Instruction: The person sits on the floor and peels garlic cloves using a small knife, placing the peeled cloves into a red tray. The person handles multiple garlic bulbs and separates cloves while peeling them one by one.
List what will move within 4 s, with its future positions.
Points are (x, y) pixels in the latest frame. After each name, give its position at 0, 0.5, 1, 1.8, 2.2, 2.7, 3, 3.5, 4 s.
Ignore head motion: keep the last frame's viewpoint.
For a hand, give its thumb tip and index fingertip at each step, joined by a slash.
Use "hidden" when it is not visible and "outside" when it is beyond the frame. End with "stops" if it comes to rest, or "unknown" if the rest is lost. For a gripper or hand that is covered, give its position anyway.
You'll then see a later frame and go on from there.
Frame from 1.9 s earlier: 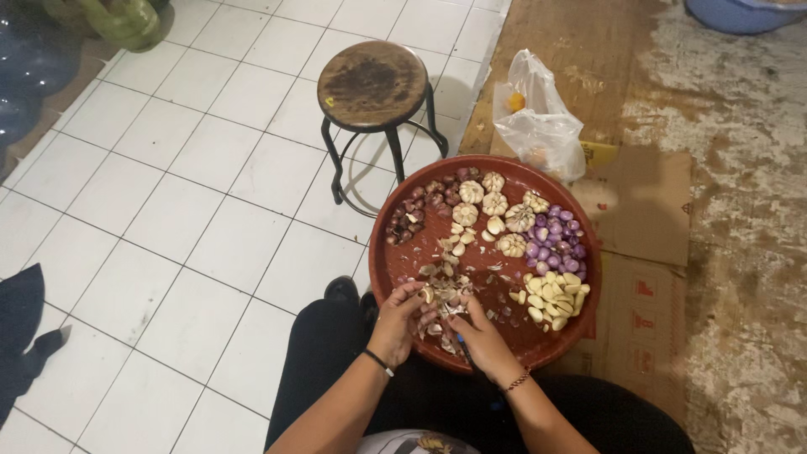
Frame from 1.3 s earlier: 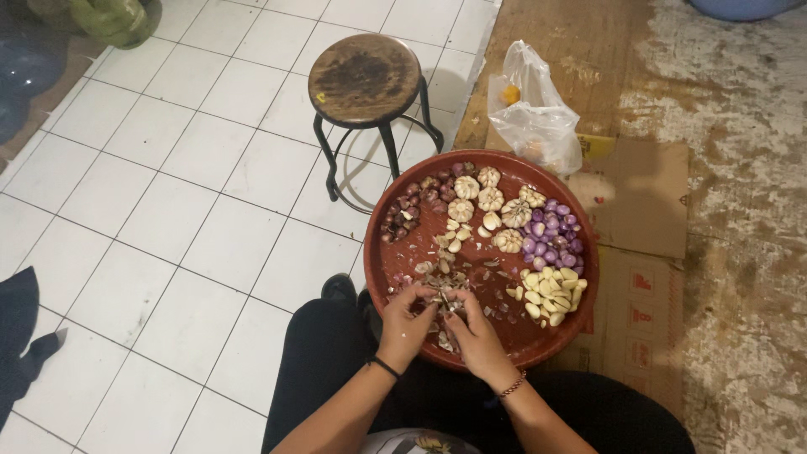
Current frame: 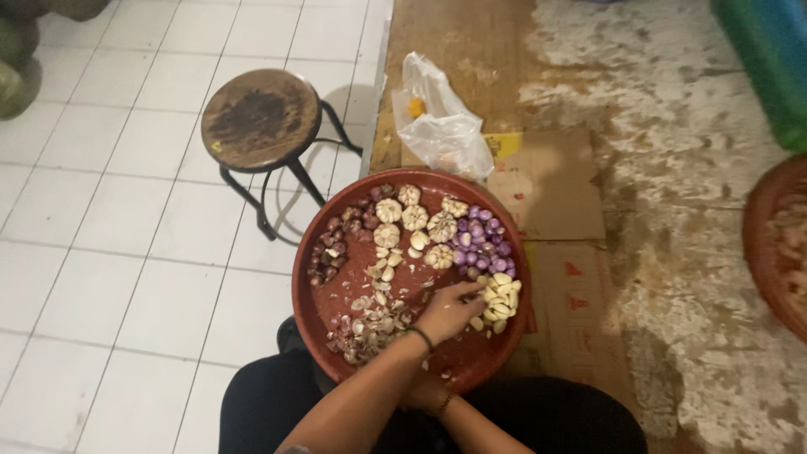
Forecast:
small knife with blue and black handle: hidden hidden hidden (390, 404) (387, 398) (388, 387) stops
garlic clove: hidden hidden (400, 243) (360, 364) (362, 361) (368, 354) (366, 358) (363, 358) (365, 365)
left hand: (482, 305)/(481, 289) (418, 260)/(423, 254) (401, 244)/(403, 234) (361, 368)/(362, 359) (366, 364)/(370, 356) (371, 363)/(376, 355) (371, 367)/(373, 356) (367, 366)/(370, 359) (370, 369)/(372, 365)

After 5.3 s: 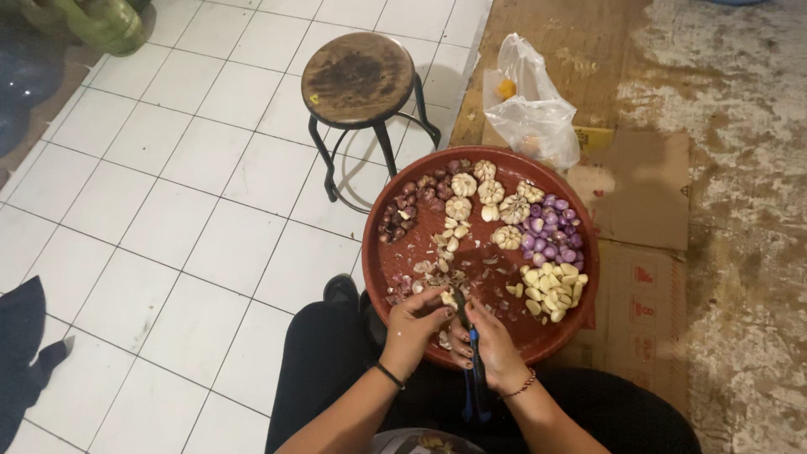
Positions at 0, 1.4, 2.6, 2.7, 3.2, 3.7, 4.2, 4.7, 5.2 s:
small knife with blue and black handle: (473, 343) (469, 343) (457, 338) (456, 338) (456, 335) (457, 334) (463, 341) stops
garlic clove: (448, 298) (428, 295) (433, 294) (433, 295) (437, 294) (433, 291) (437, 296) (438, 300) (464, 303)
left hand: (447, 312)/(449, 291) (428, 304)/(430, 285) (433, 303)/(431, 289) (433, 302)/(431, 290) (434, 301)/(432, 290) (426, 297)/(427, 280) (438, 303)/(438, 287) (438, 308)/(439, 297) (453, 316)/(453, 306)
right hand: (468, 306)/(455, 308) (461, 310)/(458, 294) (448, 325)/(445, 295) (448, 324)/(443, 296) (455, 313)/(451, 290) (448, 322)/(449, 285) (453, 314)/(448, 290) (454, 306)/(444, 296) (461, 306)/(455, 292)

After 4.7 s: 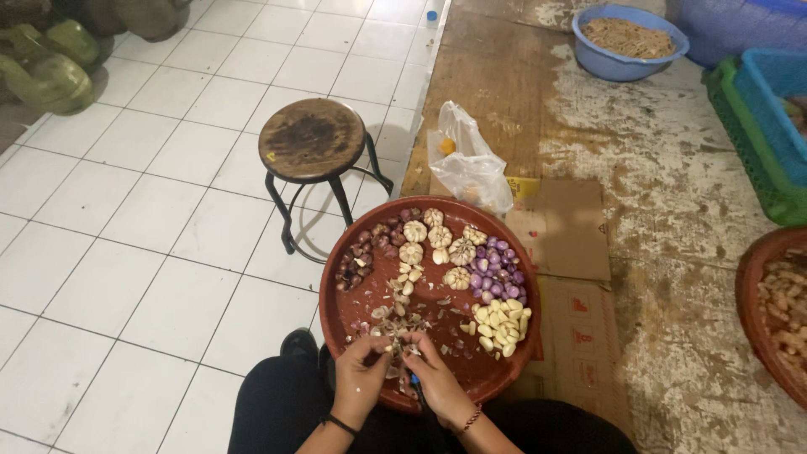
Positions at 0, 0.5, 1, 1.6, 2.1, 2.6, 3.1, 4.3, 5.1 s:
small knife with blue and black handle: (416, 383) (419, 383) (417, 372) (402, 358) (409, 366) (397, 369) (400, 368) (419, 367) (402, 358)
garlic clove: (390, 346) (415, 347) (373, 330) (371, 325) (371, 330) (379, 333) (377, 336) (376, 335) (374, 327)
left hand: (390, 354)/(390, 343) (404, 360)/(403, 350) (368, 340)/(372, 322) (364, 334)/(369, 316) (364, 335)/(369, 323) (374, 337)/(379, 327) (372, 339)/(378, 329) (369, 332)/(377, 322) (373, 338)/(377, 322)
right hand: (404, 350)/(394, 341) (413, 350)/(406, 337) (412, 350)/(409, 329) (397, 348)/(392, 321) (402, 363)/(404, 339) (393, 368)/(390, 337) (391, 371)/(387, 344) (408, 340)/(404, 318) (395, 356)/(384, 319)

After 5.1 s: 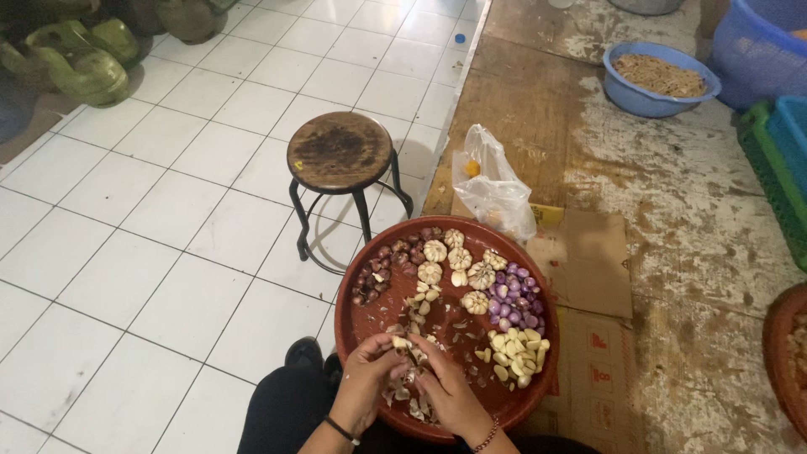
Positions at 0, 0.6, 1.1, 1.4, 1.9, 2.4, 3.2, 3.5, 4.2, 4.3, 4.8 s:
small knife with blue and black handle: (426, 376) (422, 378) (425, 382) (424, 382) (425, 382) (432, 394) (430, 398) (423, 395) (423, 387) (423, 388) (435, 403)

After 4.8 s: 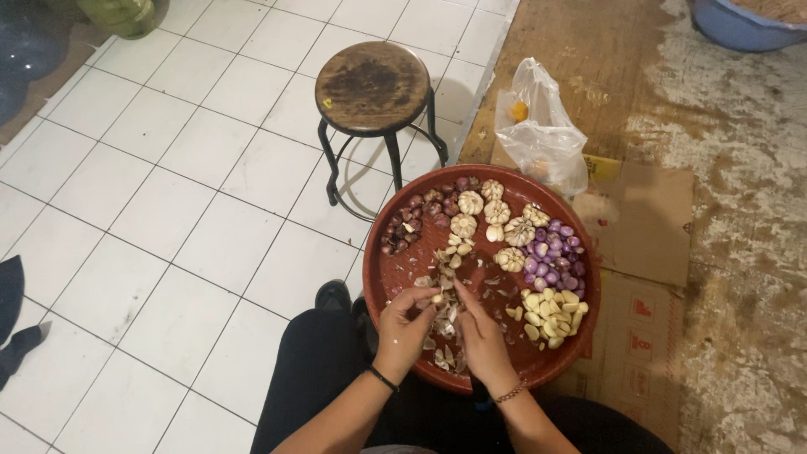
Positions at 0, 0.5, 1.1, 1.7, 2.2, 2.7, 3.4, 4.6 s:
small knife with blue and black handle: (465, 353) (452, 336) (452, 336) (452, 338) (455, 338) (452, 338) hidden hidden
garlic clove: (438, 298) (431, 294) (434, 299) (434, 299) (428, 297) (429, 298) (525, 313) hidden
left hand: (433, 307)/(436, 291) (427, 304)/(434, 286) (432, 308)/(438, 288) (432, 307)/(436, 291) (421, 298)/(426, 283) (423, 300)/(425, 290) (518, 318)/(520, 311) (464, 244)/(468, 239)
right hand: (464, 314)/(457, 282) (448, 329)/(446, 289) (447, 326)/(447, 297) (450, 321)/(445, 295) (449, 322)/(445, 302) (445, 326)/(443, 301) (439, 331)/(433, 319) (431, 320)/(428, 296)

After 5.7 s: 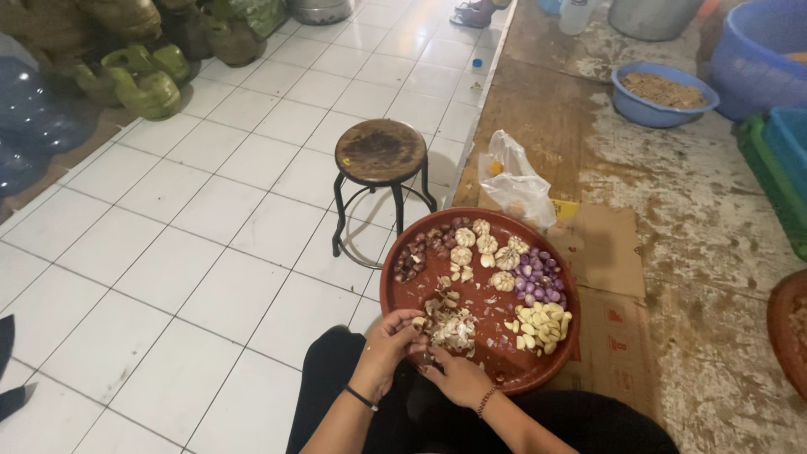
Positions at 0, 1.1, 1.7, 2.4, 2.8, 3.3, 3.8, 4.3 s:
small knife with blue and black handle: hidden (466, 348) (464, 344) hidden hidden (471, 353) (483, 353) (491, 347)
garlic clove: (419, 322) (452, 316) (453, 323) (454, 332) (453, 320) (453, 322) (464, 319) (436, 305)
left hand: (416, 327)/(422, 316) (449, 320)/(453, 312) (449, 327)/(454, 320) (457, 335)/(459, 328) (452, 324)/(453, 316) (456, 329)/(454, 319) (454, 324)/(459, 314) (439, 313)/(441, 302)
right hand: (427, 370)/(434, 350) (462, 335)/(464, 314) (461, 339)/(462, 322) (464, 326)/(466, 322) (464, 329)/(465, 322) (464, 327)/(467, 321) (480, 320)/(468, 321) (492, 314)/(478, 314)

